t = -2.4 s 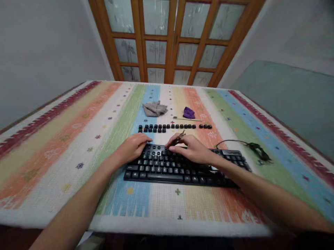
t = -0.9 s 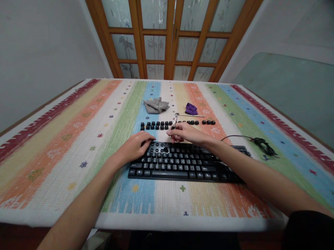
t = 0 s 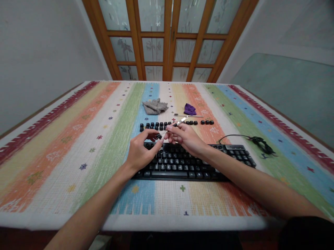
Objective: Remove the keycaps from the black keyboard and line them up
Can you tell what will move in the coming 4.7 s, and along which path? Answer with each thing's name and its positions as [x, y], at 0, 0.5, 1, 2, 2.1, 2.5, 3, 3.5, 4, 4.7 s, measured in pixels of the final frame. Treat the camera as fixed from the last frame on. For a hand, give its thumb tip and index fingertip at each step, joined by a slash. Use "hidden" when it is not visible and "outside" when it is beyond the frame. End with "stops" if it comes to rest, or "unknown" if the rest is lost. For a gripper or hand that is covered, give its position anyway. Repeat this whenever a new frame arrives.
wire keycap puller with black handle: [175, 126] [177, 125] [180, 125] [196, 128] [199, 128] [211, 126] [218, 124] [214, 127] [191, 139] [177, 139]
black keycap: [157, 138] [157, 136] [159, 134] [173, 131] [172, 130] [168, 126] [171, 126] stops
left hand: [162, 140]/[159, 135] [162, 139]/[160, 132] [162, 138]/[160, 131] [176, 134]/[173, 128] [175, 133]/[171, 126] [169, 128]/[171, 125] [170, 129]/[172, 127] [170, 129]/[172, 130] [162, 127]/[161, 128] [153, 140]/[154, 142]
right hand: [166, 126]/[168, 133] [168, 126]/[169, 137] [170, 124]/[169, 135] [188, 127]/[184, 139] [191, 127]/[187, 138] [203, 127]/[200, 136] [212, 125]/[206, 134] [202, 133]/[202, 134] [183, 146]/[179, 144] [173, 147]/[172, 146]

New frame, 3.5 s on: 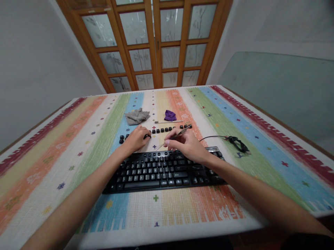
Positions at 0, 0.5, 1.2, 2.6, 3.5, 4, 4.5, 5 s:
wire keycap puller with black handle: [176, 136] [162, 148] [149, 149] [154, 133] [176, 124] [181, 128] [182, 130] [178, 135]
black keycap: hidden [153, 159] [153, 159] [146, 145] [144, 138] [152, 134] stops
left hand: [149, 138]/[151, 139] [137, 138]/[138, 139] [129, 152]/[132, 153] [147, 150]/[144, 147] [147, 142]/[144, 139] [153, 138]/[155, 136] [154, 138]/[158, 134] [154, 138]/[155, 138]
right hand: [164, 143]/[167, 144] [152, 156]/[151, 154] [144, 158]/[145, 157] [145, 137]/[148, 141] [169, 125]/[169, 128] [173, 131]/[173, 135] [173, 134]/[173, 138] [169, 140]/[169, 144]

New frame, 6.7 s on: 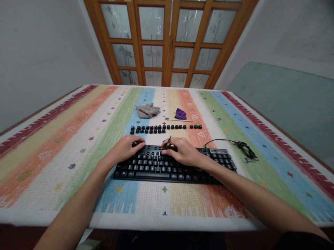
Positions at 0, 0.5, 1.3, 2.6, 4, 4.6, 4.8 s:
wire keycap puller with black handle: [167, 143] [166, 135] [181, 127] [207, 126] [190, 138] [178, 141] [174, 142]
black keycap: [161, 154] [162, 153] [164, 136] [169, 129] stops
left hand: [145, 144]/[145, 146] [145, 145]/[145, 146] [171, 138]/[167, 135] [168, 132]/[171, 130] [168, 132]/[167, 129] [155, 144]/[154, 147] [154, 144]/[154, 147]
right hand: [162, 153]/[162, 151] [161, 141]/[163, 144] [175, 126]/[172, 128] [200, 127]/[195, 130] [180, 145]/[178, 146] [172, 149]/[170, 148] [168, 152]/[167, 151]

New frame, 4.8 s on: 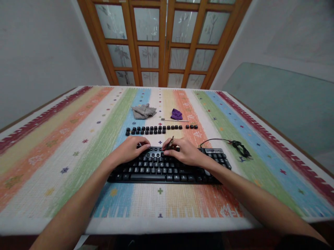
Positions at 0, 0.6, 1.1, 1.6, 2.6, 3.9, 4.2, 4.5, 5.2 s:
wire keycap puller with black handle: [170, 143] [167, 135] [177, 127] [188, 126] [201, 126] [198, 133] stops
black keycap: [162, 155] [162, 155] [162, 140] [172, 135] [182, 135] [181, 136] [182, 137] [183, 139] [185, 142]
left hand: [150, 145]/[150, 148] [150, 147]/[150, 149] [166, 147]/[160, 139] [177, 139]/[173, 134] [187, 140]/[180, 133] [187, 139]/[179, 133] [187, 138]/[180, 134] [189, 142]/[181, 138] [190, 147]/[188, 141]
right hand: [163, 153]/[162, 152] [161, 143]/[162, 145] [168, 128]/[170, 134] [182, 128]/[180, 128] [196, 127]/[192, 128] [190, 132]/[187, 136] [190, 133]/[188, 136] [190, 132]/[190, 136] [191, 134]/[192, 138]

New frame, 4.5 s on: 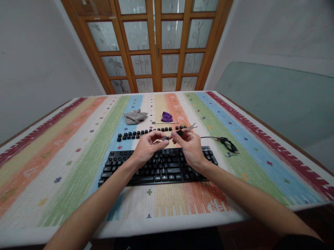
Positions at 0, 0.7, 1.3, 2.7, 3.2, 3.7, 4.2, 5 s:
wire keycap puller with black handle: [180, 133] [180, 133] [172, 135] [175, 132] [182, 124] [192, 117] [192, 116] [186, 122]
black keycap: [165, 140] [168, 143] [164, 143] [165, 147] [155, 134] [162, 133] [159, 132] [159, 133]
left hand: [171, 142]/[166, 139] [172, 147]/[171, 141] [169, 146]/[161, 134] [164, 149]/[169, 143] [158, 136]/[157, 133] [164, 137]/[163, 135] [162, 136]/[161, 134] [160, 133]/[158, 132]
right hand: [171, 133]/[173, 137] [171, 135]/[175, 138] [165, 137]/[168, 140] [167, 133]/[171, 138] [174, 124]/[176, 130] [183, 117]/[186, 123] [183, 117]/[185, 123] [178, 124]/[181, 130]

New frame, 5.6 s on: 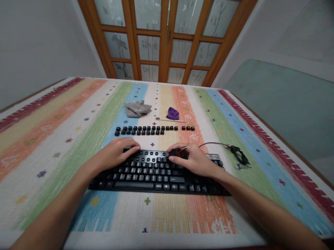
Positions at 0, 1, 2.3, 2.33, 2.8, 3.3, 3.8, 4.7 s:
wire keycap puller with black handle: [179, 151] [166, 152] [166, 151] [166, 151] [163, 141] [166, 134] [170, 132] [177, 132]
black keycap: [164, 160] [164, 160] [164, 160] [164, 160] [165, 158] [160, 149] stops
left hand: [139, 148]/[140, 151] [139, 152]/[140, 155] [139, 152]/[140, 155] [139, 152]/[140, 155] [139, 152]/[140, 154] [153, 159]/[149, 150] [159, 156]/[159, 154] [161, 159]/[160, 145]
right hand: [170, 158]/[167, 155] [160, 159]/[161, 159] [159, 157]/[161, 157] [159, 157]/[161, 157] [158, 150]/[160, 152] [157, 137]/[161, 143] [160, 138]/[162, 144] [164, 139]/[165, 141]

